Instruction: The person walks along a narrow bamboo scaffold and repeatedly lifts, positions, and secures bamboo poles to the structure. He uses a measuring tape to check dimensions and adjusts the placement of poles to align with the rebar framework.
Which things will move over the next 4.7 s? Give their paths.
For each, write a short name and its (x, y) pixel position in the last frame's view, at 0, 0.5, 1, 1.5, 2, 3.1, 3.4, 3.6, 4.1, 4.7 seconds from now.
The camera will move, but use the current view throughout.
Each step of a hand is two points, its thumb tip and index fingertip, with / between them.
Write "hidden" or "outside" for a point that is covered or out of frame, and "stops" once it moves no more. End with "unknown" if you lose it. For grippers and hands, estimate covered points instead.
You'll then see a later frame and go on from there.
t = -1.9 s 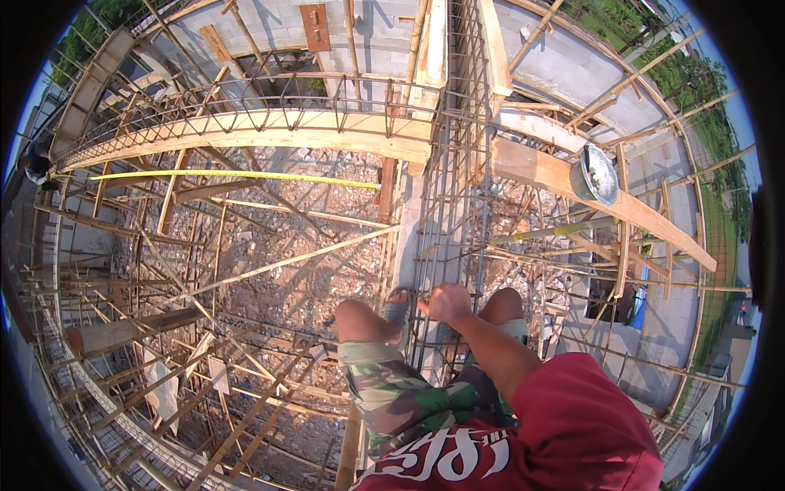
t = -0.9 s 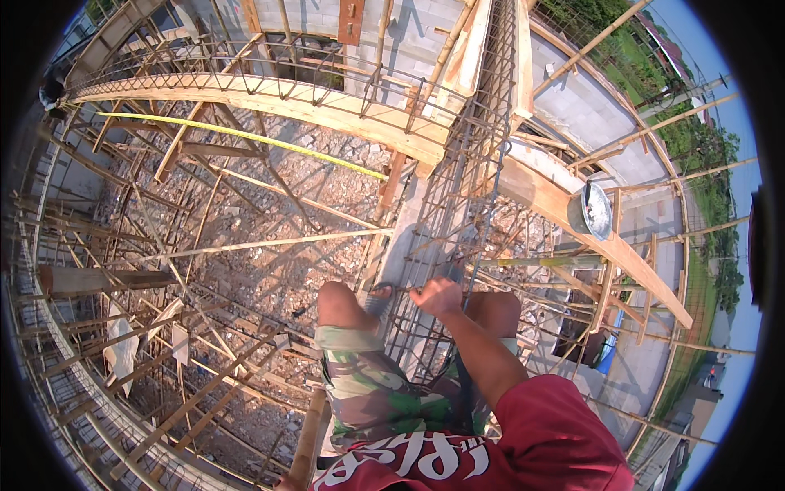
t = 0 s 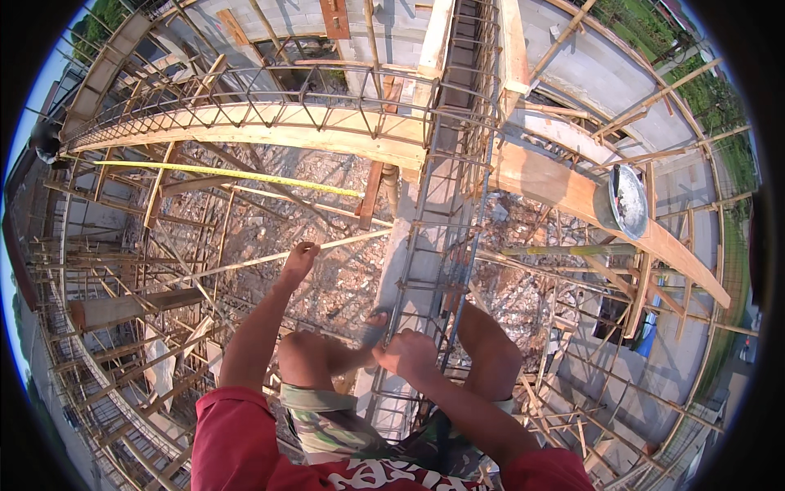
yellow measuring tape: (224, 172) (219, 179) (198, 175) (196, 162) (204, 168) (235, 151) (241, 144) (240, 145) (232, 146) (231, 147)
left hand: (317, 248)/(314, 247) (339, 202)/(331, 199) (344, 209)/(340, 199) (342, 178)/(344, 184) (344, 189)/(343, 194) (372, 165)/(371, 171) (380, 159)/(379, 163) stops
right hand: (378, 347)/(398, 347) (364, 356)/(387, 358) (367, 354)/(392, 360) (377, 354)/(397, 357) (365, 354)/(391, 359) (367, 362)/(392, 365) stops

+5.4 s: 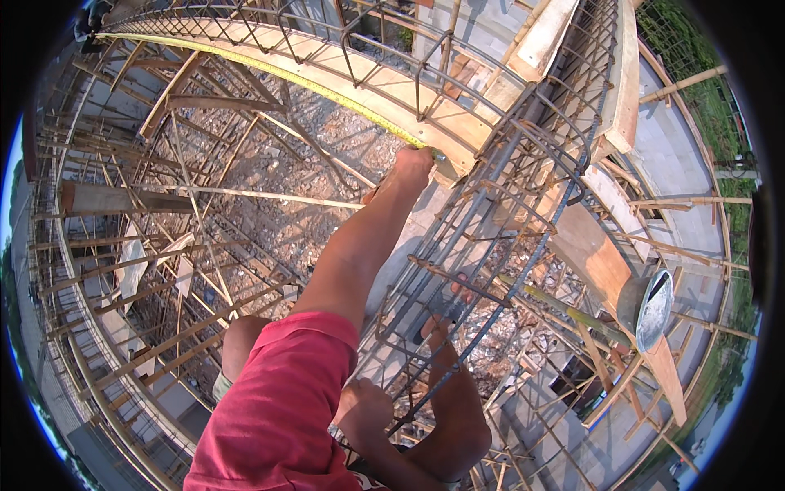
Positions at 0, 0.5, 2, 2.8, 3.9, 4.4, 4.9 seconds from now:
yellow measuring tape: (273, 70) (273, 70) (266, 72) (247, 71) (266, 67) (248, 69) (254, 75)
left hand: (430, 150)/(428, 151) (427, 146)/(424, 148) (426, 148)/(424, 151) (418, 158)/(413, 152) (428, 151)/(423, 153) (421, 147)/(416, 150) (398, 154)/(396, 149)
right hand: (327, 385)/(351, 394) (328, 384)/(350, 395) (326, 385)/(348, 397) (328, 386)/(349, 394) (331, 383)/(352, 393) (330, 384)/(350, 395) (337, 413)/(348, 412)

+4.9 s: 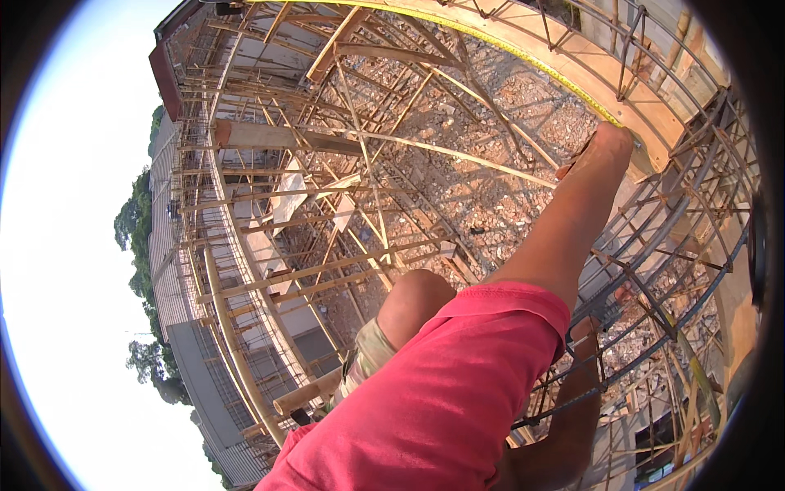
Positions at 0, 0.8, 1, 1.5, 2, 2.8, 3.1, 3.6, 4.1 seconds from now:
yellow measuring tape: (472, 32) (512, 46) (514, 46) (513, 43) (509, 43) (505, 40) (464, 30) (504, 36) (490, 31)
left hand: (613, 147)/(612, 141) (636, 170)/(635, 162) (646, 160)/(640, 158) (636, 162)/(631, 158) (639, 159)/(634, 157) (632, 164)/(632, 159) (620, 147)/(616, 143) (650, 159)/(648, 161) (644, 160)/(639, 157)
right hand: (483, 382)/(493, 385) (485, 362)/(494, 385) (490, 356)/(499, 378) (484, 357)/(497, 379) (487, 362)/(496, 378) (483, 361)/(496, 376) (475, 360)/(489, 378) (512, 365)/(511, 372) (492, 357)/(504, 374)

